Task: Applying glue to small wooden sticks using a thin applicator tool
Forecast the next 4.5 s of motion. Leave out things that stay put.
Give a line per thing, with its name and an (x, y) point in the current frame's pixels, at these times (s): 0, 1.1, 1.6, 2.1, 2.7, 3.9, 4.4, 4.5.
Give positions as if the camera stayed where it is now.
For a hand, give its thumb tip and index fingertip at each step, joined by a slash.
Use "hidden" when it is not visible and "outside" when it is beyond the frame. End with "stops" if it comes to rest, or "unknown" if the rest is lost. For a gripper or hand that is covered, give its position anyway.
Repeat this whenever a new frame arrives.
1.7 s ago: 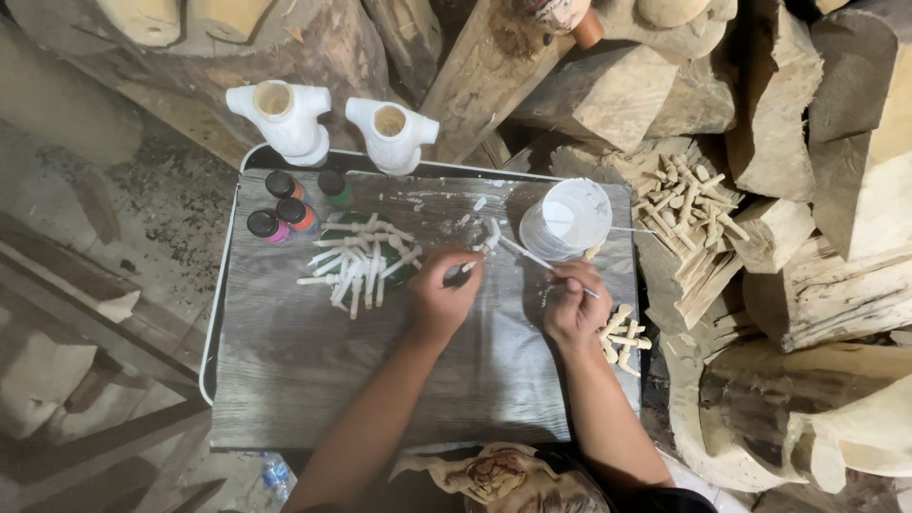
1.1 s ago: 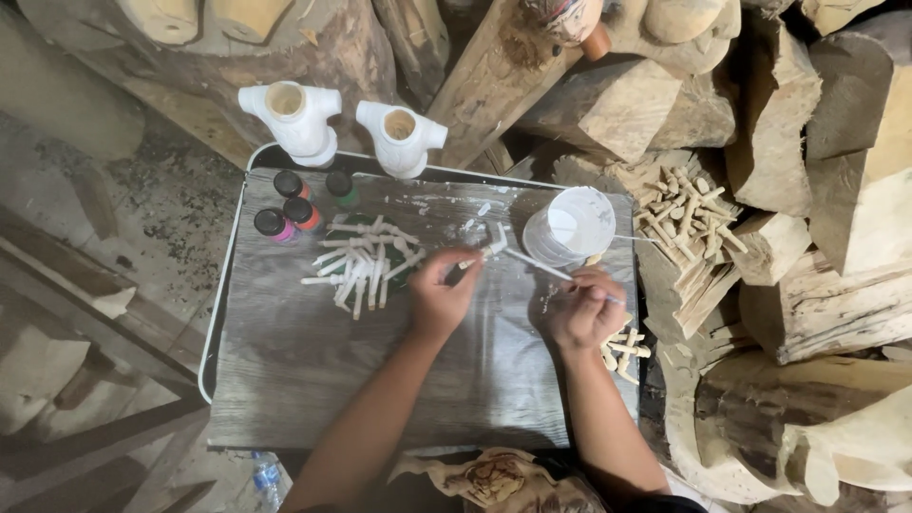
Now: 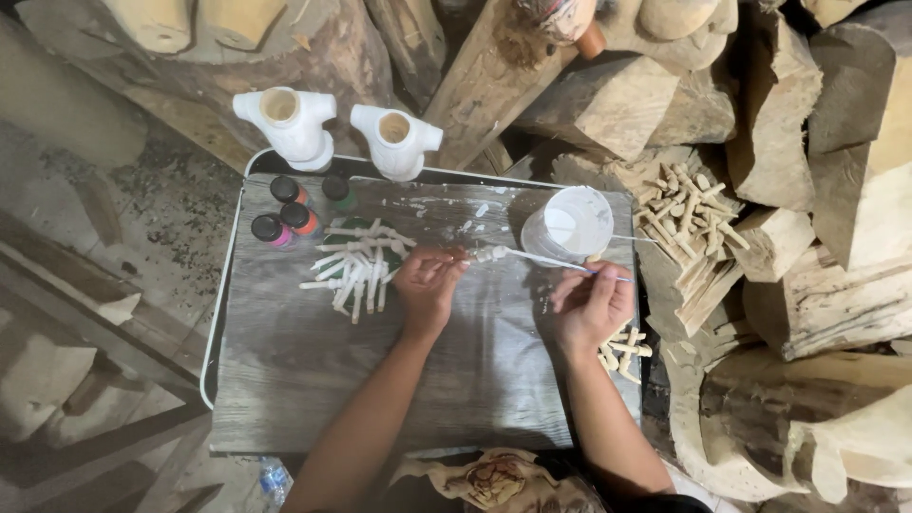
thin white applicator brush: (564, 264) (568, 263) (565, 260) (563, 264) (641, 246) (617, 224) (617, 231) (626, 234)
right hand: (618, 271)/(598, 268) (623, 268)/(601, 267) (615, 265)/(594, 264) (611, 267)/(590, 267) (670, 258)/(654, 255) (635, 217)/(622, 213) (631, 233)/(612, 227) (655, 239)/(634, 233)

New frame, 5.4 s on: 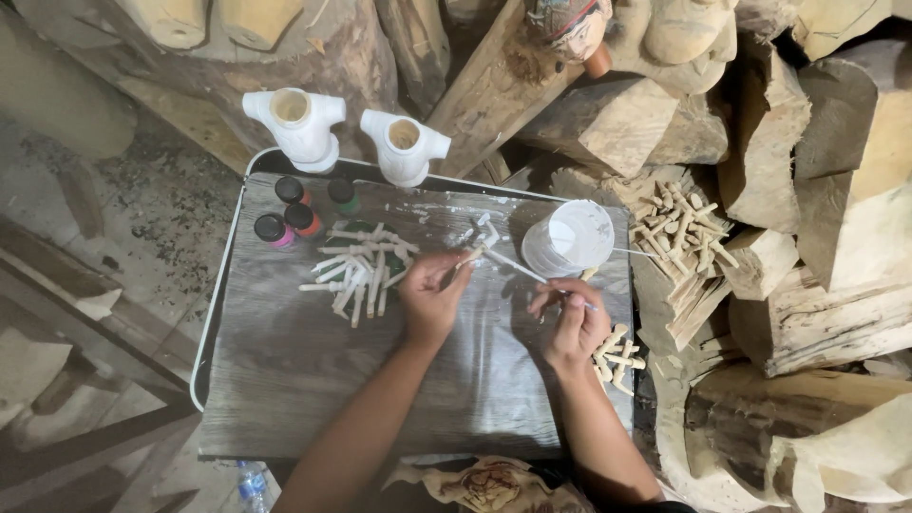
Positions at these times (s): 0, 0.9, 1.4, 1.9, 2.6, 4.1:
thin white applicator brush: (539, 278) (535, 290) stops
left hand: (476, 267)/(460, 258) (484, 265)/(474, 262) (480, 265)/(468, 265) (478, 264)/(466, 269) (476, 267)/(471, 264) (485, 269)/(478, 268)
right hand: (582, 298)/(556, 284) (559, 312)/(537, 297) (553, 311)/(531, 299) (560, 314)/(536, 300) (552, 317)/(529, 306) (554, 309)/(535, 300)

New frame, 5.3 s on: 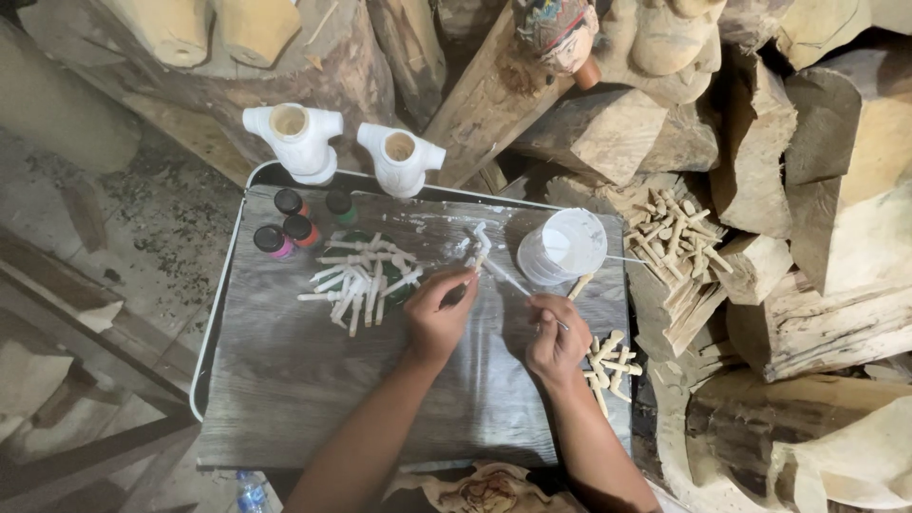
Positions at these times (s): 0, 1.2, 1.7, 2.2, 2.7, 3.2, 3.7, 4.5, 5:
thin white applicator brush: (527, 294) (527, 293) (522, 295) (526, 292) (531, 297) (574, 301) (606, 235) (581, 248) (601, 243)
right hand: (549, 311)/(530, 300) (552, 311)/(529, 301) (539, 306)/(518, 299) (548, 309)/(530, 299) (553, 314)/(533, 303) (610, 335)/(586, 322) (614, 234)/(603, 233) (570, 253)/(567, 250) (605, 242)/(594, 235)

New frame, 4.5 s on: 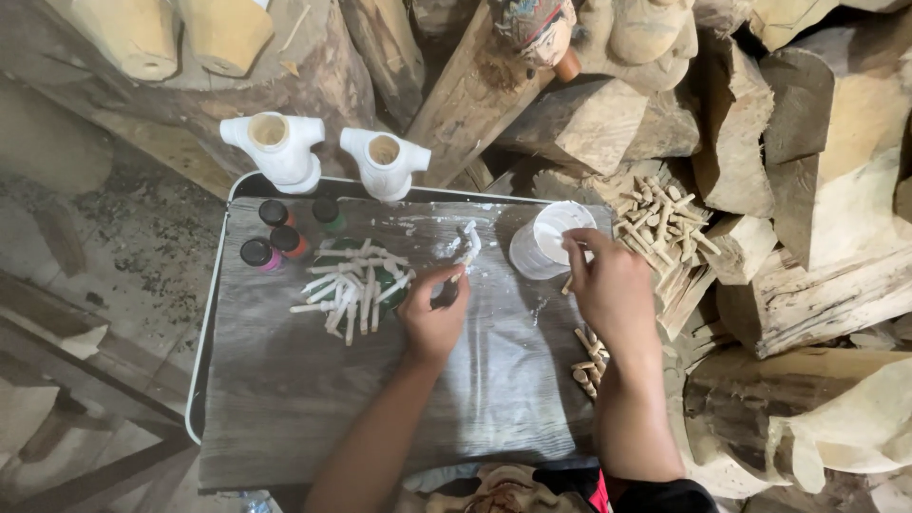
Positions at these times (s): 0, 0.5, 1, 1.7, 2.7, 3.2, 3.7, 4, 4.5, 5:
thin white applicator brush: (574, 241) (594, 235) (605, 234) (544, 261) (526, 263) (530, 263) (520, 274) (518, 275) (522, 280) (520, 273)
left hand: (460, 268)/(460, 265) (462, 271)/(457, 268) (465, 272)/(462, 270) (459, 272)/(456, 266) (461, 275)/(454, 270) (463, 275)/(445, 270) (465, 276)/(441, 269) (465, 278)/(436, 269) (463, 277)/(437, 266) (459, 273)/(447, 269)
right hand: (564, 247)/(560, 244) (598, 234)/(586, 227) (627, 237)/(613, 230) (585, 268)/(568, 266) (560, 265)/(544, 265) (564, 269)/(548, 266) (540, 286)/(529, 277) (537, 284)/(525, 277) (552, 295)/(536, 285) (549, 285)/(534, 279)

